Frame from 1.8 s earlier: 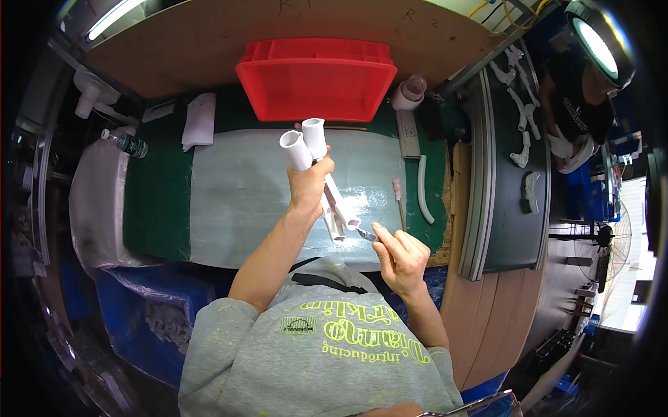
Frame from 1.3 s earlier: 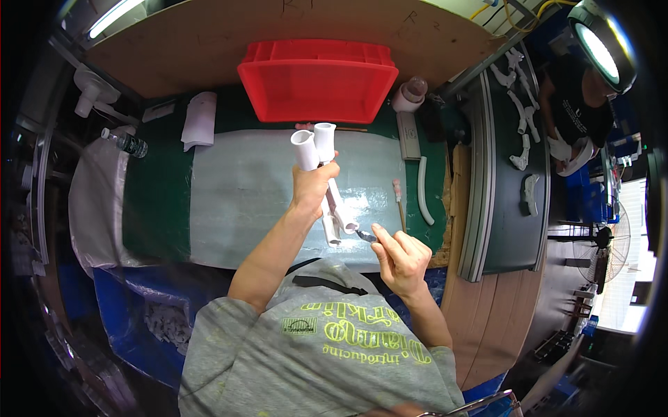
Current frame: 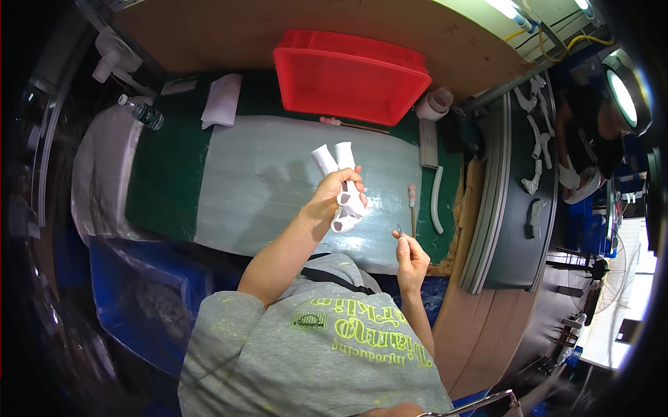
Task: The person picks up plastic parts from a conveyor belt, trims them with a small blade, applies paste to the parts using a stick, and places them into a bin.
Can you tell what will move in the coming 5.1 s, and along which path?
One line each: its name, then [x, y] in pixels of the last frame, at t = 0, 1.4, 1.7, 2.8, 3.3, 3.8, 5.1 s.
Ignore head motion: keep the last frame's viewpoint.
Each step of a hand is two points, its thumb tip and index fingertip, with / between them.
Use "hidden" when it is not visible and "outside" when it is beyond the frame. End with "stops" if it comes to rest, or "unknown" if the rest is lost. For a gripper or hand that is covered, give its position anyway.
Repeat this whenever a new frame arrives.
small metal trimming blade: [399, 231] [518, 258] [531, 242] [498, 260] [407, 249] [421, 252] [438, 254]
curved white plastic part: [533, 180] [533, 180] [533, 180] [485, 224] [369, 263] [393, 261] [397, 270]
curved white plastic part: [535, 216] [535, 216] [535, 216] [470, 264] [374, 271] [399, 252] [409, 249]
left hand: [359, 177]/[359, 169] [478, 205]/[485, 190] [515, 199]/[522, 187] [454, 212]/[468, 198] [364, 251]/[387, 243] [393, 265]/[413, 235] [367, 265]/[370, 244]
right hand: [399, 239]/[395, 234] [510, 255]/[515, 254] [523, 243]/[534, 239] [492, 254]/[494, 251] [400, 244]/[408, 248] [408, 247]/[409, 249] [420, 257]/[426, 234]

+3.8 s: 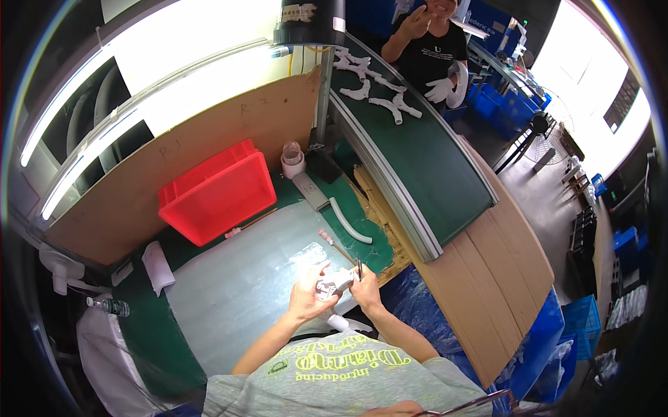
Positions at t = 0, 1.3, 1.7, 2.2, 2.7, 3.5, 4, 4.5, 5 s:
small metal trimming blade: [359, 270] [353, 264] [344, 262] [334, 260] [333, 265] [334, 249] [360, 263] hidden hidden
paste stick with pink tip: [337, 246] [337, 246] [337, 246] [337, 246] [337, 246] [332, 244] [339, 251] [326, 270] [316, 278]
curved white plastic part: [325, 295] [303, 300] [294, 318] [307, 288] [291, 292] [276, 298] [279, 290] stops
curved white plastic part: [343, 284] [331, 279] [321, 292] [316, 271] [300, 290] [289, 292] [296, 284] [295, 279] [295, 269]
left hand: [338, 296]/[332, 266] [298, 311]/[290, 297] [311, 315]/[312, 306] [315, 283]/[305, 269] [298, 275]/[292, 265] [287, 282]/[278, 273] [295, 277]/[284, 263] stops
right hand: [345, 275]/[348, 276] [339, 277]/[333, 259] [323, 297]/[310, 275] [320, 262]/[321, 263] [324, 268]/[322, 271] [339, 253]/[341, 246] [348, 263]/[342, 255] [332, 281]/[326, 271] [325, 287]/[320, 277]

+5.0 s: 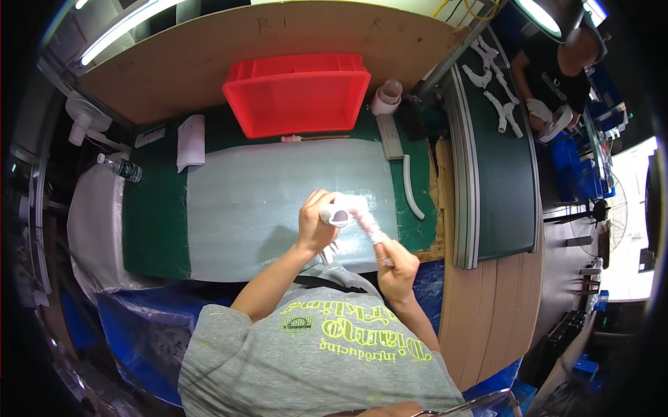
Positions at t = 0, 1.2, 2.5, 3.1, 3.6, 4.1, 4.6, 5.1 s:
small metal trimming blade: hidden [412, 248] [409, 259] hidden hidden hidden [391, 226] [387, 201]
paste stick with pink tip: [377, 236] [402, 224] [395, 236] [373, 245] [365, 248] [352, 240] [384, 214] [376, 207]
curved white plastic part: [330, 227] [322, 225] [305, 212] [305, 206] [306, 202] [307, 201] [303, 204] [307, 207]
curved white plastic part: [349, 210] [336, 222] [319, 203] [319, 197] [319, 193] [319, 192] [316, 195] [319, 198]
left hand: [344, 214]/[343, 202] [342, 209]/[338, 202] [323, 188]/[318, 176] [322, 185]/[317, 173] [318, 180]/[309, 170] [318, 179]/[308, 170] [315, 183]/[309, 171] [319, 185]/[314, 173]
right hand: [375, 246]/[376, 234] [402, 236]/[403, 225] [397, 245]/[399, 234] [376, 257]/[375, 245] [368, 257]/[368, 246] [364, 251]/[363, 240] [385, 223]/[383, 225] [388, 207]/[388, 202]

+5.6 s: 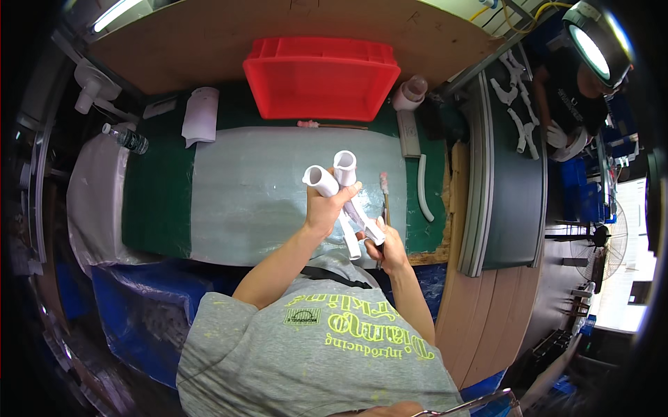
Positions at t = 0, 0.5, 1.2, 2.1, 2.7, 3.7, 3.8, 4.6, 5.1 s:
small metal trimming blade: [380, 250] hidden hidden [427, 333] [423, 276] [517, 167] [522, 154] [519, 122] [538, 198]
curved white plastic part: [338, 212] [356, 238] [441, 332] hidden hidden hidden hidden hidden hidden
curved white plastic part: [354, 204] [373, 233] [454, 334] hidden hidden hidden hidden hidden hidden
curved white plastic part: [519, 128] [519, 128] [519, 128] [519, 128] [519, 128] [519, 128] [519, 128] [505, 155] [503, 155]
curved white plastic part: [530, 138] [530, 138] [530, 138] [530, 138] [530, 138] [530, 138] [530, 138] [526, 131] [542, 188]
left hand: [359, 188]/[353, 170] [380, 220]/[380, 204] [434, 326]/[455, 295] [413, 340]/[417, 328] [378, 275]/[381, 261] [472, 170]/[473, 158] [494, 154]/[501, 143] [496, 143]/[505, 140] [488, 166]/[498, 147]
right hand: [381, 218]/[360, 221] [378, 241]/[356, 245] [433, 344]/[431, 329] [427, 331]/[424, 329] [417, 276]/[411, 270] [517, 173]/[517, 173] [523, 160]/[524, 159] [526, 128]/[528, 125] [533, 196]/[535, 195]

